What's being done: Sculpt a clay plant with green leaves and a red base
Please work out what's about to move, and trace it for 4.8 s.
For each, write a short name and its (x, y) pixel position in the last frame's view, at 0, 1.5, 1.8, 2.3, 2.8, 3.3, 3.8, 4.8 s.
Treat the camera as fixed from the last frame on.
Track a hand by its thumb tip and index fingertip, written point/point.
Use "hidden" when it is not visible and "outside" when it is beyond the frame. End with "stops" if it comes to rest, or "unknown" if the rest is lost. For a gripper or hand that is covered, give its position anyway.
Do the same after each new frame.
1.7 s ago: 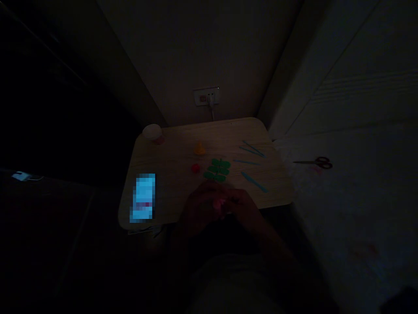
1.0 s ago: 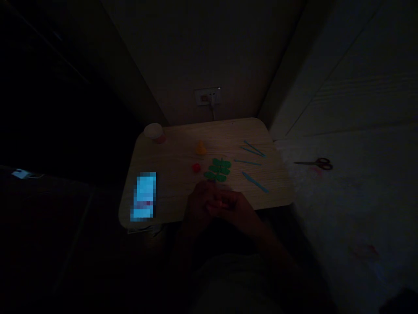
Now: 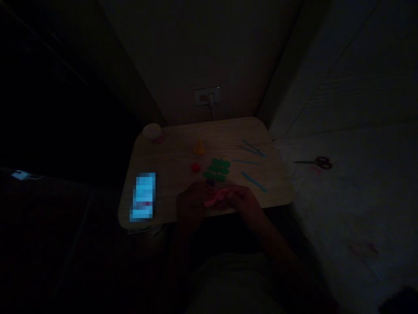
pink clay lump: (216, 198) (216, 198) (218, 199) (220, 194) (218, 189) (221, 196) (221, 198) (214, 199)
left hand: (217, 197)/(214, 202) (221, 198)/(215, 202) (224, 199)/(219, 194) (214, 194)/(221, 187) (215, 189)/(219, 179) (221, 191)/(222, 190) (219, 192)/(213, 189) (214, 192)/(216, 203)
right hand: (220, 194)/(216, 198) (206, 208)/(207, 200) (215, 198)/(211, 192) (220, 192)/(215, 178) (217, 191)/(224, 194) (217, 195)/(228, 179) (217, 201)/(212, 197) (220, 195)/(217, 193)

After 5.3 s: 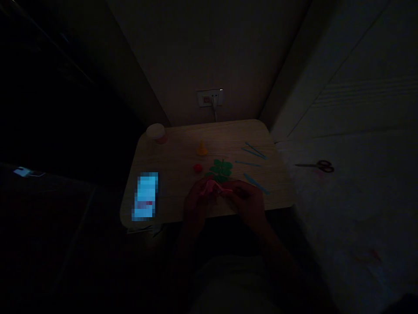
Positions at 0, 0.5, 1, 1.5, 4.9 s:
pink clay lump: (215, 188) (209, 188) (173, 188) (185, 193) hidden
left hand: (213, 188)/(212, 179) (210, 185)/(213, 186) (184, 195)/(172, 189) (196, 195)/(187, 193) (226, 191)/(232, 185)
right hand: (222, 192)/(222, 187) (213, 199)/(209, 196) (240, 181)/(237, 181) (229, 184)/(223, 183) (190, 197)/(195, 161)

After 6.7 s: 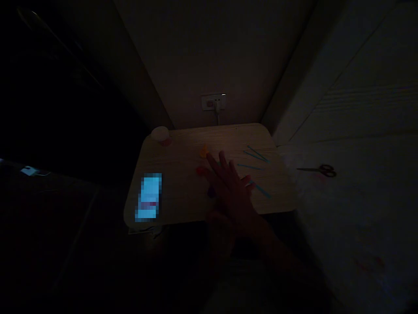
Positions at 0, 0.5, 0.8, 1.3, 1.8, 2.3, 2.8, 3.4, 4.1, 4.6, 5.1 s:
pink clay lump: hidden hidden (227, 193) (221, 195) (233, 187) (225, 197) (224, 198) (227, 200) (223, 194) stops
right hand: (192, 223)/(196, 170) (192, 216)/(194, 177) (240, 188)/(235, 155) (220, 202)/(216, 186) (229, 190)/(226, 180) (222, 201)/(221, 193) (220, 203)/(219, 195) (222, 200)/(222, 205) (226, 189)/(222, 189) (221, 201)/(223, 192) (221, 196)/(222, 201)

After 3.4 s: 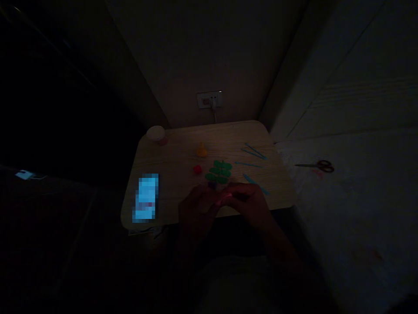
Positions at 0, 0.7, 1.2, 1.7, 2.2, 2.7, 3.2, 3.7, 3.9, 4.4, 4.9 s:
pink clay lump: (224, 198) (220, 193) (220, 194) (219, 196) (216, 196) (225, 193) (240, 175) (229, 186) (224, 189) (220, 191) (222, 188)
left hand: (222, 198)/(224, 198) (221, 197)/(217, 184) (222, 198)/(219, 187) (220, 195)/(220, 199) (216, 194)/(218, 200) (214, 194)/(215, 197) (199, 180)/(199, 176) (199, 186)/(201, 186) (200, 186)/(202, 184) (216, 192)/(217, 187) (199, 187)/(206, 182)
right hand: (219, 199)/(220, 203) (223, 187)/(219, 187) (218, 199)/(220, 191) (218, 195)/(220, 199) (221, 191)/(223, 198) (228, 187)/(231, 189) (237, 177)/(238, 171) (225, 188)/(227, 187) (219, 191)/(222, 190) (217, 190)/(219, 189) (222, 185)/(226, 186)

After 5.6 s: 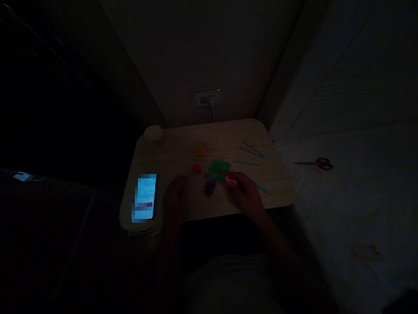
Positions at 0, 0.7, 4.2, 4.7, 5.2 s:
pink clay lump: (231, 181) (221, 189) hidden hidden hidden
left hand: (184, 185)/(189, 180) (200, 187)/(201, 191) (178, 193)/(210, 175) (212, 186)/(200, 177) unknown
right hand: (227, 182)/(224, 179) (215, 188)/(220, 191) (196, 215)/(195, 172) (172, 230)/(159, 204) (220, 173)/(214, 163)

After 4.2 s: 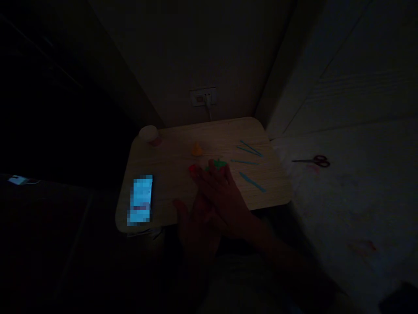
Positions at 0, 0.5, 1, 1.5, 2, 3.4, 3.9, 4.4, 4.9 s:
pink clay lump: hidden hidden hidden (211, 192) (208, 203) (227, 179) (229, 182) stops
red clay lump: (193, 169) (193, 169) (193, 169) (193, 169) (193, 169) (197, 178) (200, 184) (190, 182) (186, 188)
left hand: (174, 195)/(206, 176) (208, 187)/(197, 177) unknown
right hand: (192, 217)/(191, 172) (169, 232)/(154, 206) (216, 173)/(211, 163) (212, 200)/(206, 187) (206, 209)/(202, 200) (224, 179)/(223, 176) (227, 183)/(226, 178) (230, 184)/(227, 182) (235, 181)/(231, 176)

